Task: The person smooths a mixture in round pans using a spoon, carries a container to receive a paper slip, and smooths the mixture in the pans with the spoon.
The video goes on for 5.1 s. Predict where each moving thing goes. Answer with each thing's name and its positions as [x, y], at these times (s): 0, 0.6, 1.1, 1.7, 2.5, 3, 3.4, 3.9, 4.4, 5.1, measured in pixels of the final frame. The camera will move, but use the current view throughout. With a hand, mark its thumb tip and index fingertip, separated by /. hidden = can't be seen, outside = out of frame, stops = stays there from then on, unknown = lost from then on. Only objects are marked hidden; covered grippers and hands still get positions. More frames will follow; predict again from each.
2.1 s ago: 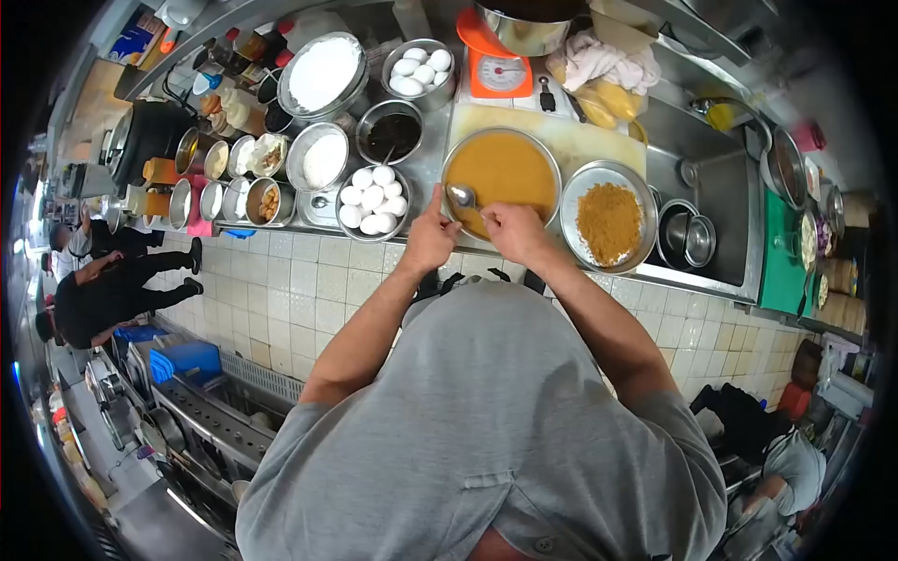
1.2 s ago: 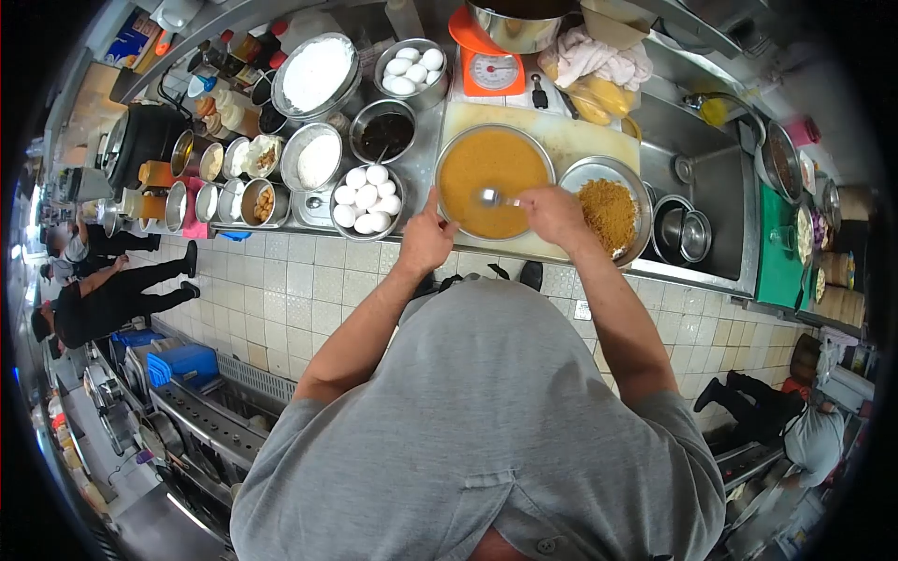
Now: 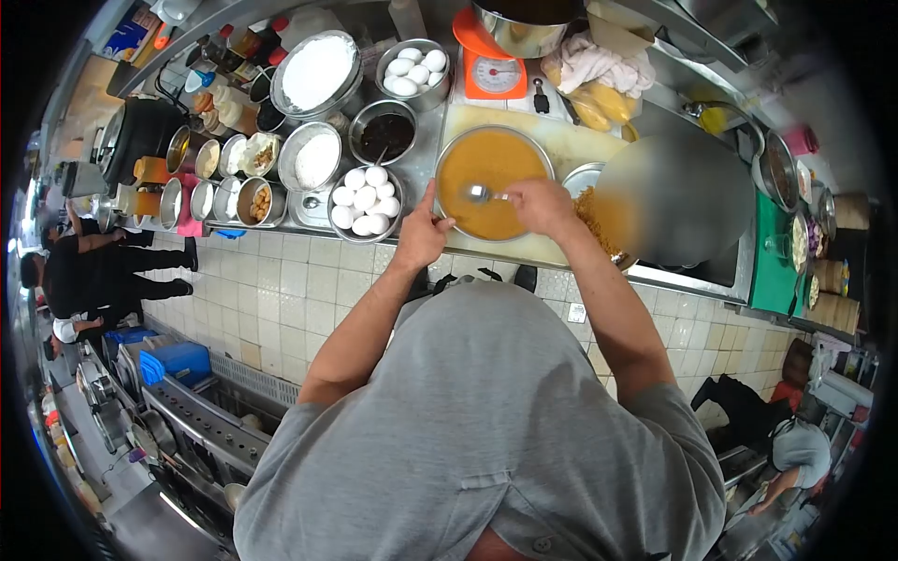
metal spoon: [490, 195] [478, 181] [484, 218] [478, 180] [496, 197] [506, 220] [494, 212] [501, 156] [498, 152] [525, 172]
right hand: [511, 199]/[504, 200] [500, 190]/[495, 189] [511, 216]/[504, 217] [499, 201]/[494, 198] [519, 209]/[514, 208] [536, 221]/[530, 221] [520, 218]/[516, 218] [526, 163]/[522, 161] [519, 160]/[513, 158] [548, 187]/[543, 181]

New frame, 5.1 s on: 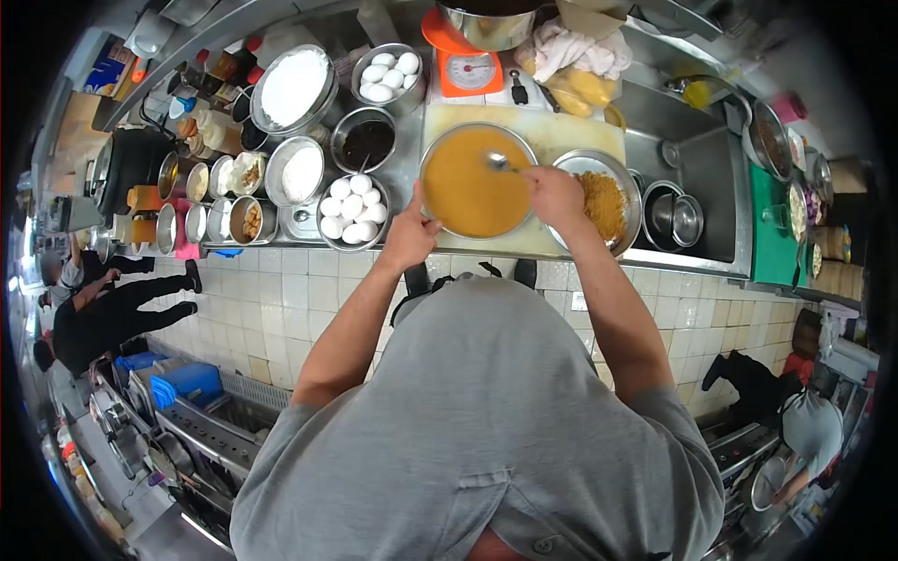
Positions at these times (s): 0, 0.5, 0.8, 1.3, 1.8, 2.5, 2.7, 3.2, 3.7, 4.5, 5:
metal spoon: [507, 165] [486, 199] [485, 210] [478, 193] [461, 193] [461, 174] [459, 204] [475, 195] [461, 170] [462, 169] [473, 202]
right hand: [531, 178]/[526, 173] [515, 205]/[507, 205] [518, 209]/[510, 208] [506, 205]/[499, 204] [489, 200]/[482, 198] [485, 193]/[474, 187] [487, 207]/[478, 202] [503, 203]/[494, 203] [485, 186]/[478, 184] [486, 191]/[476, 188] [506, 199]/[497, 197]

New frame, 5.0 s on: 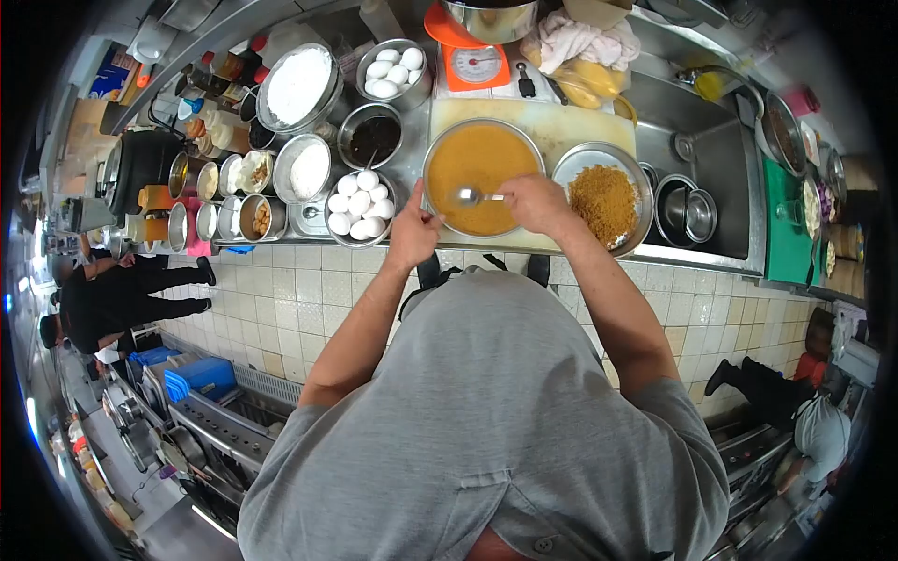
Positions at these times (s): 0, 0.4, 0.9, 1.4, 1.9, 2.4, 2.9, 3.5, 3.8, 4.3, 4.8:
metal spoon: [480, 196] [463, 177] [526, 196] [518, 196] [520, 191] [521, 179] [492, 171] [509, 149] [472, 187] [482, 219] [479, 203]
left hand: [437, 219]/[415, 179] [436, 214]/[416, 174] [428, 198]/[423, 163] [441, 221]/[416, 164] [440, 221]/[417, 164] [440, 221]/[417, 165] [441, 222]/[416, 165] [439, 220]/[415, 164] [439, 222]/[415, 173] [424, 202]/[416, 171] [440, 227]/[413, 193]
right hand: [513, 194]/[504, 191] [487, 189]/[477, 185] [557, 191]/[546, 190] [547, 203]/[536, 203] [550, 207]/[540, 204] [548, 204]/[536, 199] [521, 191]/[513, 190] [538, 166]/[529, 160] [506, 197]/[497, 189] [507, 217]/[500, 217] [508, 203]/[500, 203]

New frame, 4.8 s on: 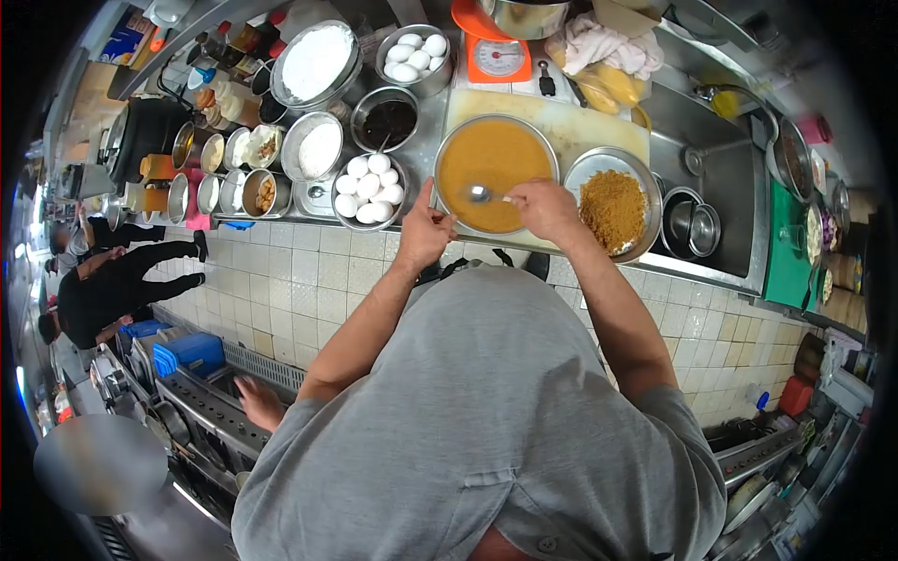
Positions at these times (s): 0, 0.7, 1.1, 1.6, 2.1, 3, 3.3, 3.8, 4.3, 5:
metal spoon: [491, 196] [510, 216] [544, 168] [500, 179] [490, 164] [486, 152] [550, 179] [628, 209] [657, 232] [664, 258]
round metal pan with smooth crumb layer: [497, 174] [501, 178] [504, 178] [498, 176] [498, 177] [498, 178] [503, 177] [505, 171] [523, 161] [620, 155]
round metal pan with loose crumbs: [612, 205] [612, 205] [612, 205] [612, 205] [612, 205] [612, 205] [612, 205] [611, 205] [613, 219] [610, 240]
left hand: [450, 217]/[424, 180] [440, 159]/[447, 133] [445, 162]/[444, 136] [449, 207]/[433, 170] [448, 208]/[432, 171] [449, 207]/[435, 170] [445, 194]/[435, 161] [454, 191]/[443, 165] [471, 175]/[460, 155] [562, 152]/[556, 136]
right hand: [521, 199]/[512, 198] [543, 212]/[534, 213] [576, 179]/[566, 177] [531, 184]/[525, 184] [522, 160]/[514, 160] [516, 162]/[509, 156] [564, 210]/[559, 201] [635, 239]/[638, 235] [650, 261]/[652, 255] [662, 287]/[662, 272]

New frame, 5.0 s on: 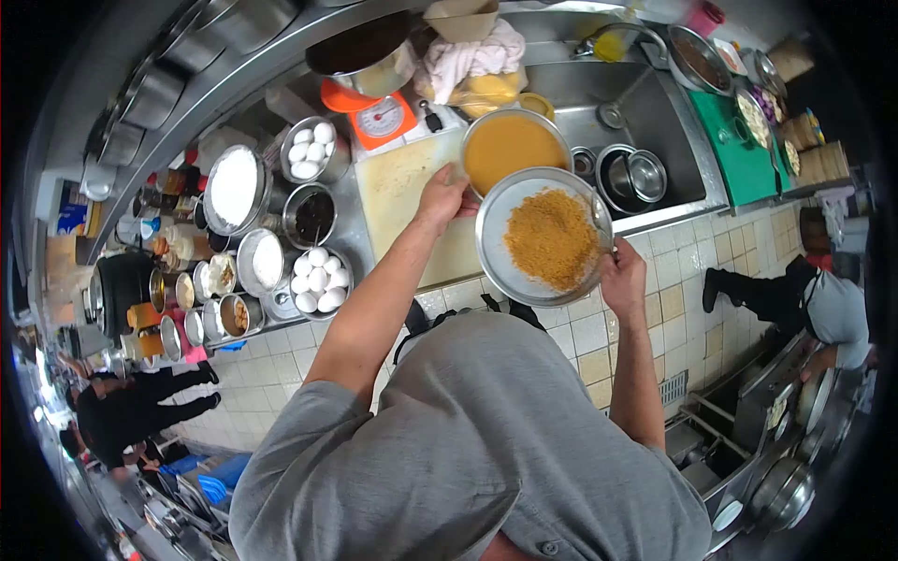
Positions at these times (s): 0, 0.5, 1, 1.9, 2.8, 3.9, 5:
metal spoon: [598, 227] [449, 217] [428, 230] [436, 226] [407, 250] [448, 241] [416, 236]
round metal pan with loose crumbs: [543, 236] [421, 248] [418, 228] stops
left hand: [463, 178]/[455, 165] [384, 288]/[368, 269] [389, 277]/[362, 257] [406, 286]/[358, 252] stops
right hand: [607, 255]/[602, 242] [471, 234]/[474, 228] [456, 240]/[451, 238] [464, 238]/[458, 234] [432, 254]/[431, 254] [476, 242]/[474, 240] [440, 230]/[437, 229]

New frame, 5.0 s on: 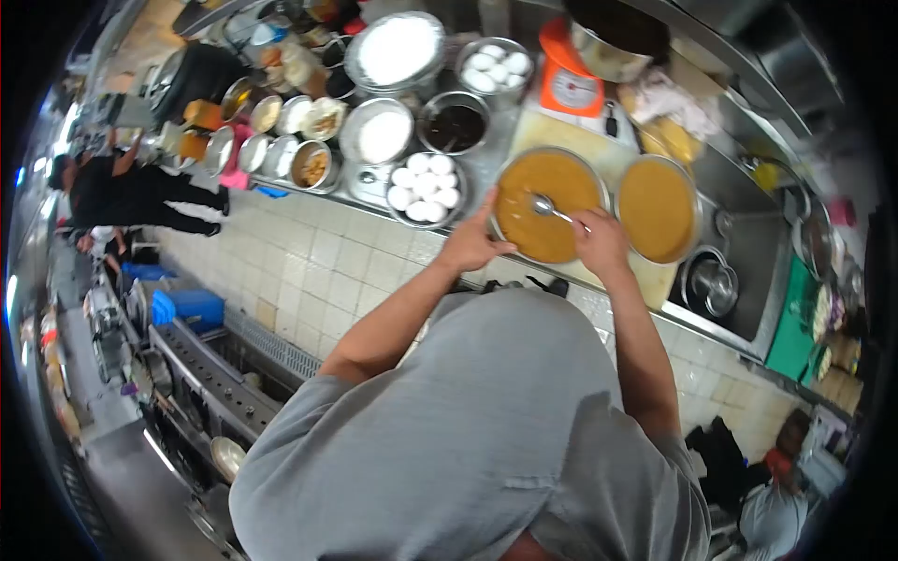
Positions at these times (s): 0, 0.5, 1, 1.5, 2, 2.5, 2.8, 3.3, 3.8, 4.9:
metal spoon: [553, 212] [553, 184] [577, 232] [589, 188] [571, 182] [545, 203] [549, 236] [578, 219] [607, 207] [572, 250]
left hand: [513, 253]/[489, 187] [515, 253]/[490, 187] [515, 249]/[488, 181] [522, 248]/[509, 223] [516, 245]/[490, 183] [514, 247]/[488, 185] [515, 246]/[490, 184] [512, 241]/[491, 180] stops
right hand: [578, 223]/[574, 219] [579, 197]/[574, 197] [598, 250]/[595, 246] [606, 203]/[603, 203] [586, 205]/[581, 202] [566, 221]/[561, 218] [573, 256]/[566, 249] [599, 234]/[593, 229] [628, 234]/[621, 229] [599, 258]/[591, 256]

